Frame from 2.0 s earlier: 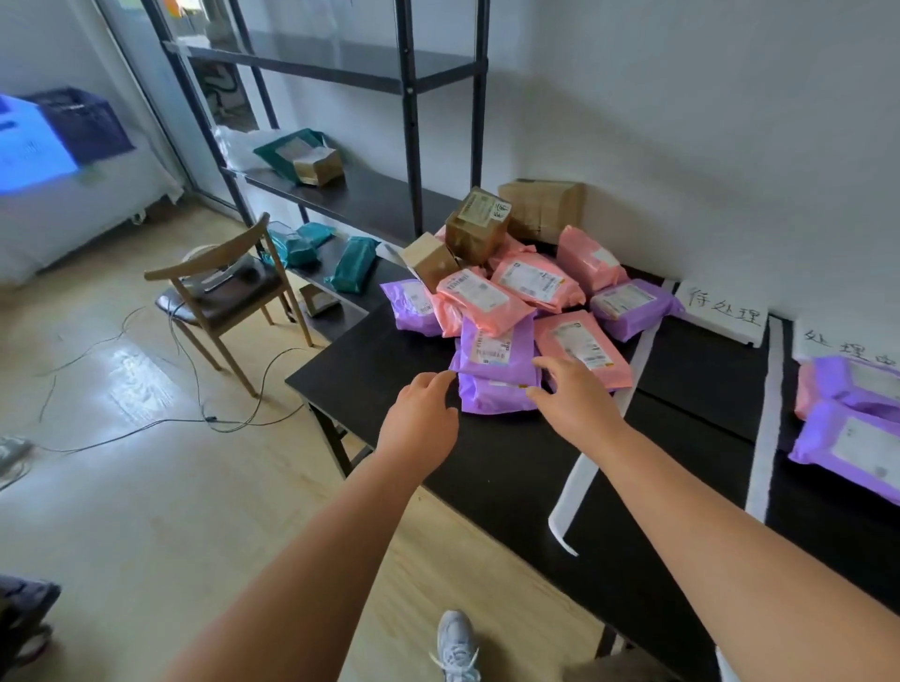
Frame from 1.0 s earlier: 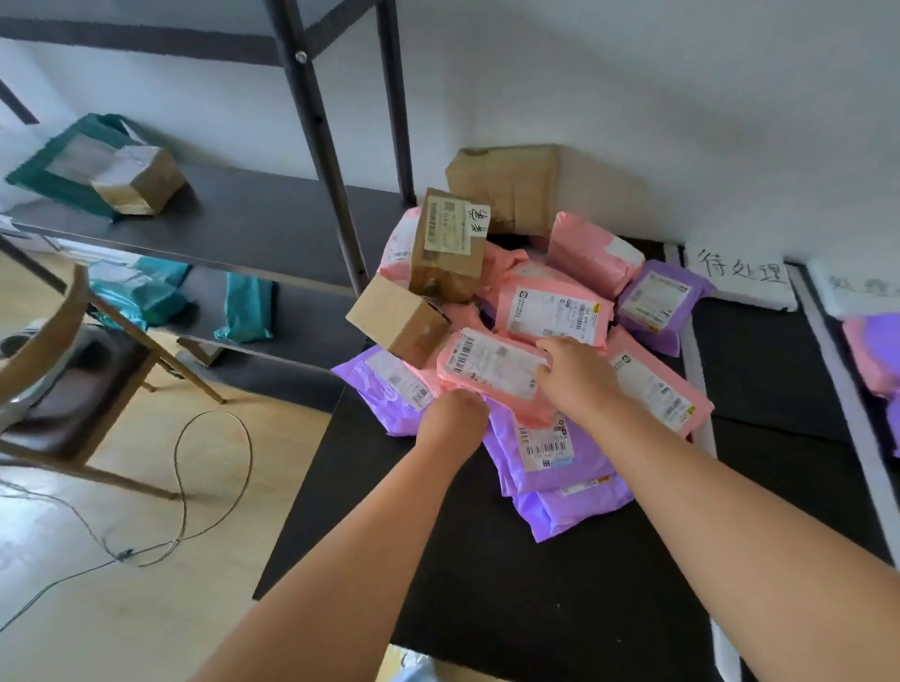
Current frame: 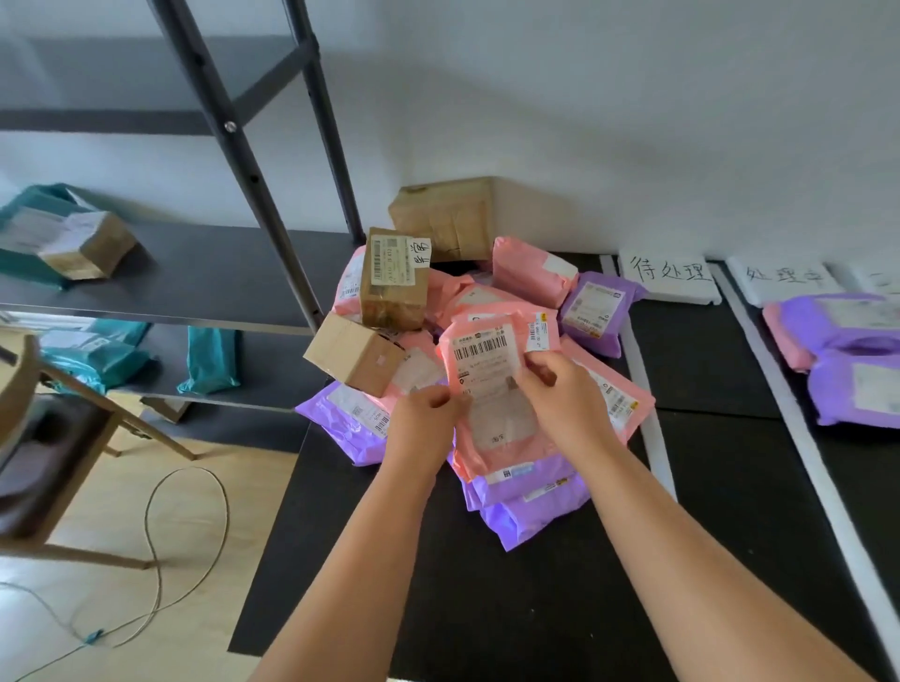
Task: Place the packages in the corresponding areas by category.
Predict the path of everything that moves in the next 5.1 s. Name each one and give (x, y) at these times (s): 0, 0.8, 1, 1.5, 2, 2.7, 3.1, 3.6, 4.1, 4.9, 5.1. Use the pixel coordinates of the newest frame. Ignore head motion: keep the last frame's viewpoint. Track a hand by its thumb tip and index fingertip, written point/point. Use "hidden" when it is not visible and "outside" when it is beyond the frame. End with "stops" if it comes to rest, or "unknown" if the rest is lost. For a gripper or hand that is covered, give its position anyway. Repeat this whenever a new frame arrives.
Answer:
pink mailer bag with white label: (492, 394) (543, 347) (544, 346) (627, 299) (563, 271) (569, 292) (603, 374) (733, 519) outside outside outside
left hand: (461, 396)/(478, 400) (489, 270)/(512, 280) (491, 266)/(512, 285) (553, 332)/(564, 328) (503, 308)/(506, 292) (492, 334)/(506, 317) (522, 362)/(549, 362) (682, 464)/(712, 444) outside outside outside
right hand: (517, 366)/(516, 362) (608, 318)/(596, 329) (613, 319)/(601, 330) (721, 279)/(706, 288) (618, 355)/(613, 336) (641, 347)/(653, 311) (690, 352)/(701, 316) outside outside outside outside

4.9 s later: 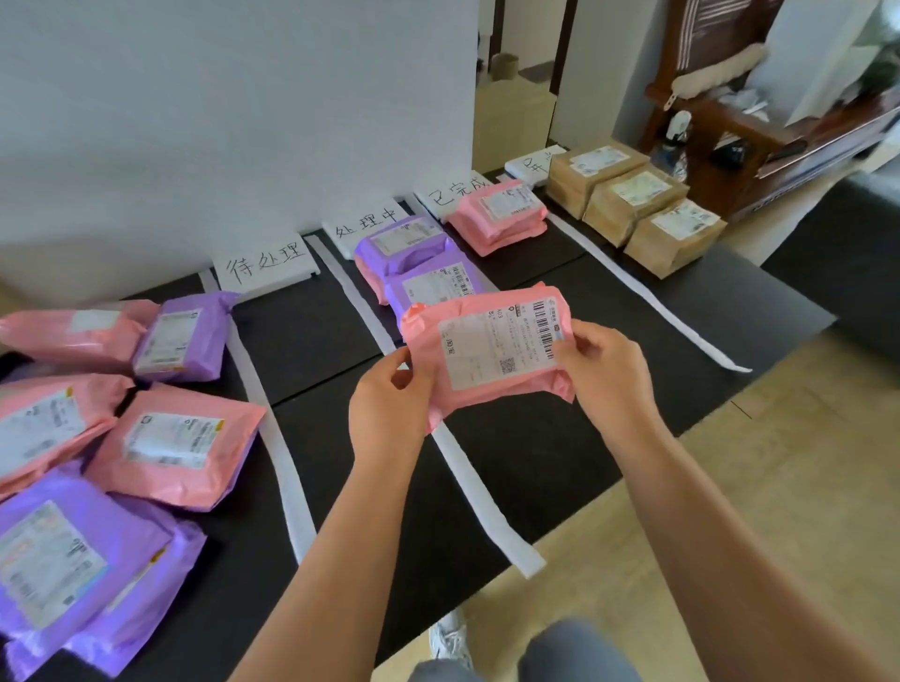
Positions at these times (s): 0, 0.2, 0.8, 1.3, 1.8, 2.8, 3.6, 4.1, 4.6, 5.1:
pink mailer bag with white label: (489, 349) (486, 335) (461, 332) stops
purple mailer bag with red handwriting: (59, 558) (59, 558) (59, 558) (59, 558) (59, 558) (59, 558) (64, 551) (57, 564) outside outside
left hand: (426, 355)/(414, 346) (432, 343)/(425, 342) (433, 342)/(439, 353) (438, 356)/(427, 339) (399, 385)/(385, 354) outside/(76, 643) outside/(0, 603) outside/(8, 615) outside outside
right hand: (556, 336)/(547, 323) (539, 320)/(540, 308) (497, 318)/(495, 303) (502, 320)/(498, 303) (467, 329)/(461, 316) (203, 535)/(189, 520) (105, 552)/(120, 544) (95, 558)/(94, 564) outside outside

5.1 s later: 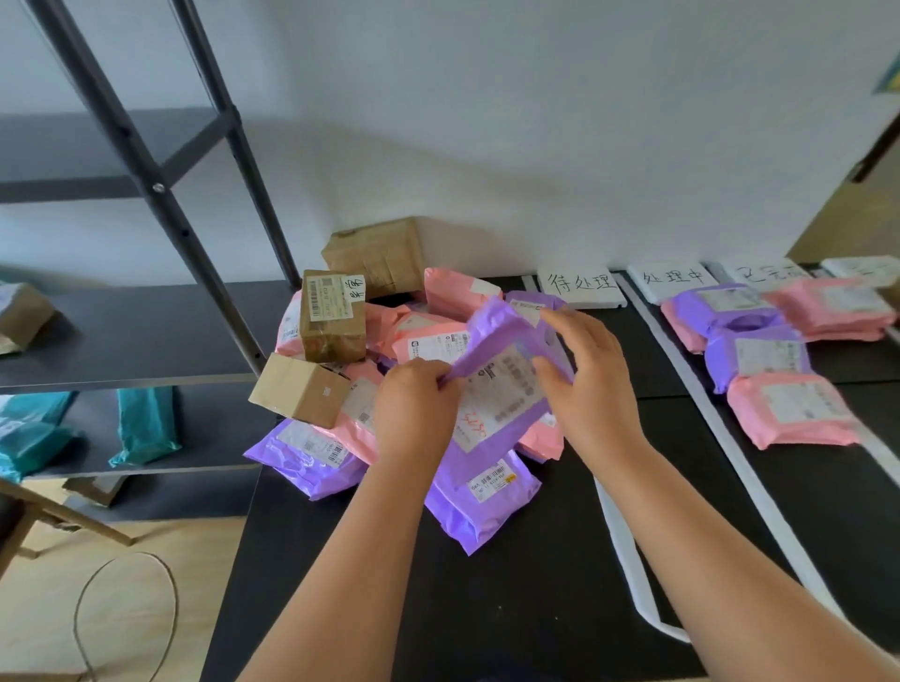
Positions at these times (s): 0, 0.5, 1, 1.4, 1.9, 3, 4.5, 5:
purple mailer bag with red handwriting: (501, 389) (501, 361) (499, 348) (500, 339) (489, 328) (542, 363) outside outside
left hand: (446, 381)/(443, 398) (459, 359)/(459, 372) (440, 285)/(441, 297) (434, 283)/(443, 302) (416, 289)/(434, 309) (487, 369)/(493, 374) outside outside
right hand: (537, 361)/(541, 314) (548, 358)/(556, 361) (566, 340)/(556, 348) (576, 323)/(564, 338) (568, 349)/(563, 350) (624, 360)/(636, 322) outside outside

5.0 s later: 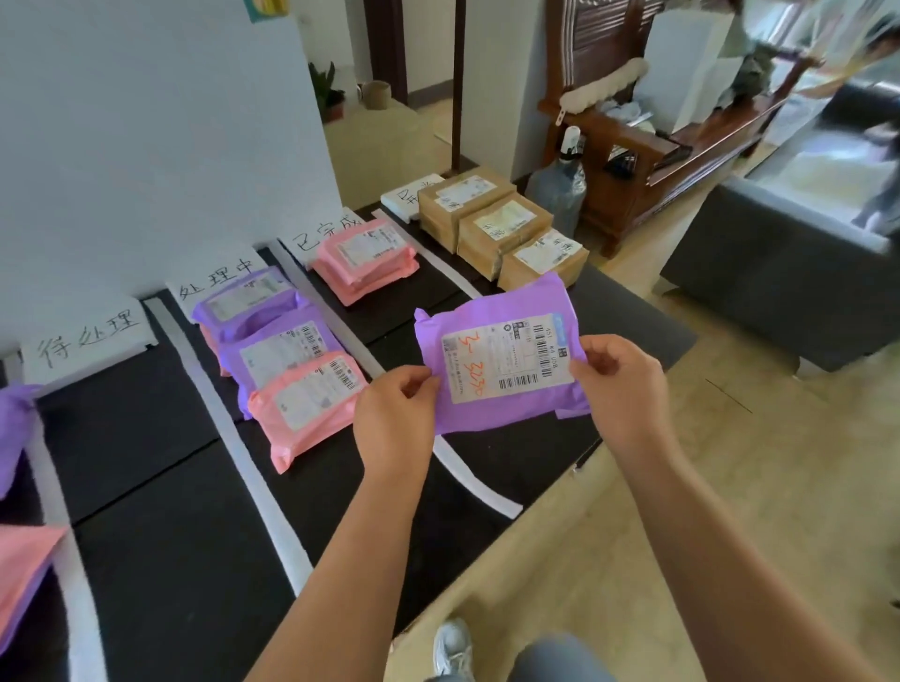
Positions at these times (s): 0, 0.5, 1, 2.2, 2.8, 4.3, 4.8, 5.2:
purple mailer bag with red handwriting: (503, 357) (443, 307) (414, 293) (396, 303) stops
left hand: (432, 376)/(428, 365) (397, 329)/(399, 331) (378, 316)/(374, 308) (305, 412)/(282, 385) outside outside outside outside
right hand: (580, 354)/(571, 347) (487, 298)/(482, 289) (450, 281)/(443, 276) (367, 347)/(358, 324) outside outside outside outside

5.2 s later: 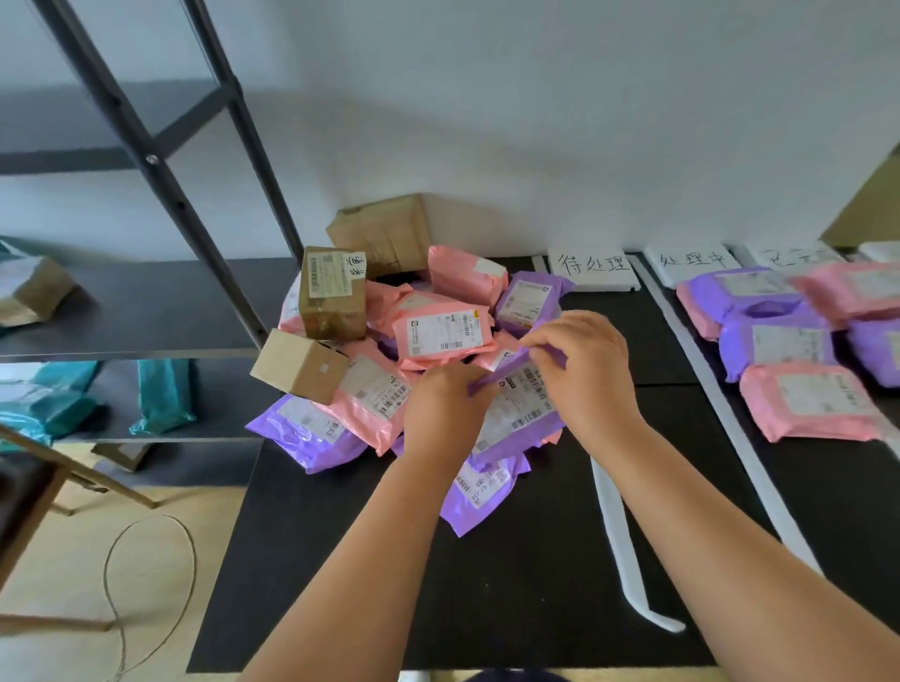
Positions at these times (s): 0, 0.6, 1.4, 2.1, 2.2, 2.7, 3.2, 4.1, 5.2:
purple mailer bag with white label: (513, 404) (474, 333) (469, 356) (470, 368) (461, 357) (489, 329) (500, 308) (482, 301) (476, 354)
left hand: (485, 385)/(482, 401) (433, 320)/(437, 332) (398, 260)/(412, 268) (410, 256)/(430, 277) (392, 248)/(414, 265) (408, 268)/(426, 283) (434, 307)/(435, 320) (410, 294)/(417, 293) (425, 313)/(434, 301)
right hand: (532, 353)/(525, 341) (510, 329)/(522, 315) (517, 324)/(518, 338) (537, 280)/(536, 301) (516, 299)/(520, 317) (547, 313)/(541, 328) (562, 299)/(555, 313) (545, 301)/(541, 320) (553, 307)/(558, 312)

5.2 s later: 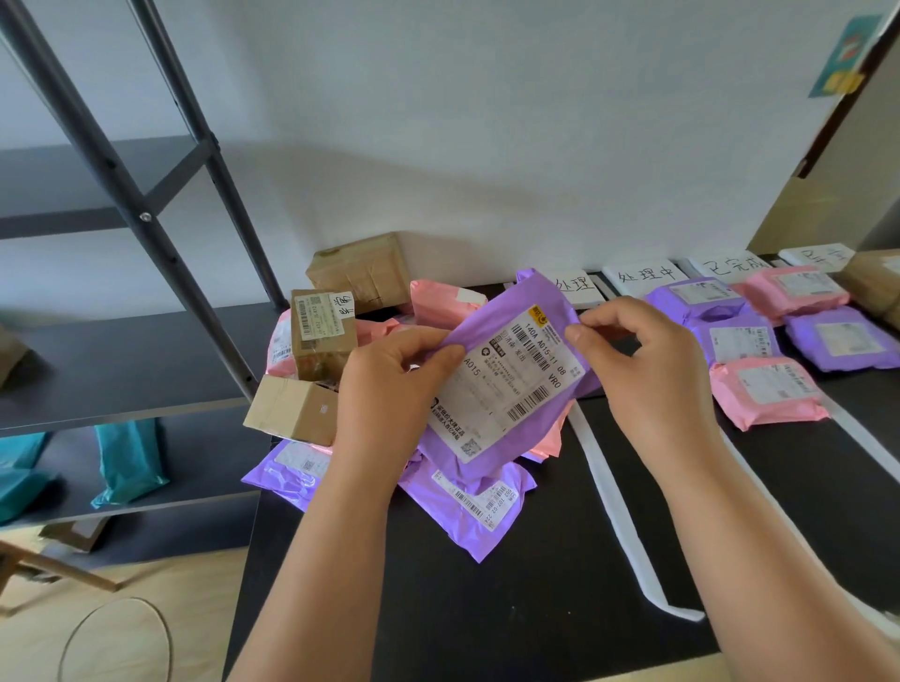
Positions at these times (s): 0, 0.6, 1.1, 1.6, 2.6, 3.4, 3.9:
purple mailer bag with white label: (506, 377) (551, 368) (683, 439) (746, 414) (605, 313) (595, 309) (595, 309)
left hand: (460, 344)/(472, 333) (469, 381)/(466, 373) (601, 439)/(599, 455) (684, 427)/(667, 422) (579, 328)/(579, 325) (525, 318)/(523, 309) (493, 329)/(484, 333)
right hand: (571, 328)/(575, 332) (651, 363)/(651, 364) (778, 463)/(765, 456) (819, 423)/(811, 414) (648, 316)/(639, 318) (606, 304)/(601, 298) (530, 332)/(529, 338)

